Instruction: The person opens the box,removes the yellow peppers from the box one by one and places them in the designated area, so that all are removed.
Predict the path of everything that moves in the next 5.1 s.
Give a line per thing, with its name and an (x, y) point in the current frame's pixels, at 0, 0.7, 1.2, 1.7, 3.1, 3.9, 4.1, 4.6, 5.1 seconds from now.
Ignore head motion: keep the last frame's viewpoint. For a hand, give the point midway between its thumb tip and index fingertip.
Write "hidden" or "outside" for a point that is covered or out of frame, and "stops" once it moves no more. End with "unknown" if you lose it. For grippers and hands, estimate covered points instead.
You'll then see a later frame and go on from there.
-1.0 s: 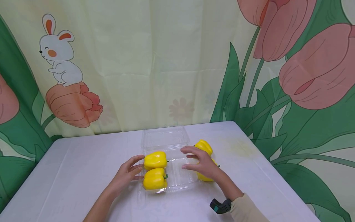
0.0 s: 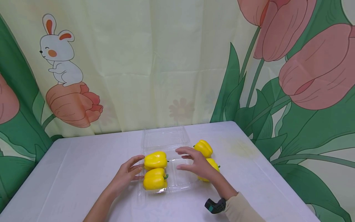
right hand: (177, 159) (174, 160) (172, 160) (170, 160) (164, 161) (162, 159) stops

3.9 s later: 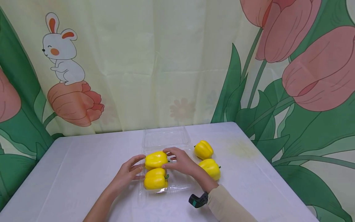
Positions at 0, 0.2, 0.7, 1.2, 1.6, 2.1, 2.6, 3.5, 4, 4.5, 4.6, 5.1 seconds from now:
yellow bell pepper: (156, 160) (156, 160) (156, 160) (156, 160) (156, 160) (156, 159) (157, 158) (159, 158) (161, 157) stops
right hand: (163, 159) (163, 159) (162, 159) (161, 159) (161, 158) (160, 157) (161, 157) (164, 156) (165, 156) (166, 155) stops

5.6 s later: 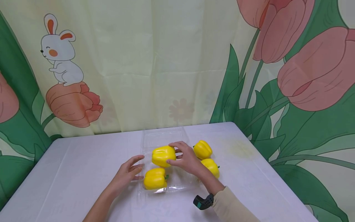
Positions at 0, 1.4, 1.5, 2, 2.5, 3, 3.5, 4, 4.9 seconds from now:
yellow bell pepper: (164, 156) (168, 155) (168, 155) (170, 154) (172, 153) (173, 152) (175, 152) (176, 152) (180, 151)
right hand: (169, 153) (173, 151) (174, 151) (176, 151) (178, 150) (179, 150) unknown

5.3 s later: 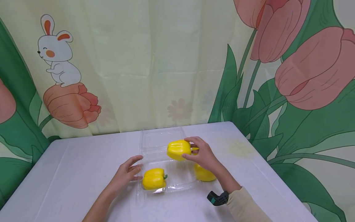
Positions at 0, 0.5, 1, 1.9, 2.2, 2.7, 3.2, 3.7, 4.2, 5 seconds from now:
yellow bell pepper: (179, 150) (181, 150) (183, 149) (186, 148) (187, 148) (189, 147) (192, 146) (195, 146) (198, 145) hidden
right hand: (184, 148) (186, 147) (189, 146) (192, 146) (193, 145) (195, 144) (198, 144) (201, 143) (205, 142) unknown

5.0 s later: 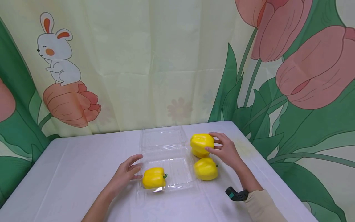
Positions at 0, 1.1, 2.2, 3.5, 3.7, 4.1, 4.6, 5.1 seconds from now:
yellow bell pepper: hidden (209, 143) (214, 142) (218, 142) stops

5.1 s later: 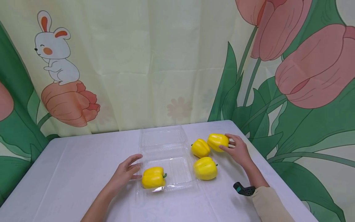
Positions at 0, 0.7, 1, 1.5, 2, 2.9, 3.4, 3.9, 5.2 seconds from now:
right hand: (225, 140) (223, 140) (222, 141) (221, 141) (221, 141) (224, 140) (223, 139) (218, 137) (209, 138)

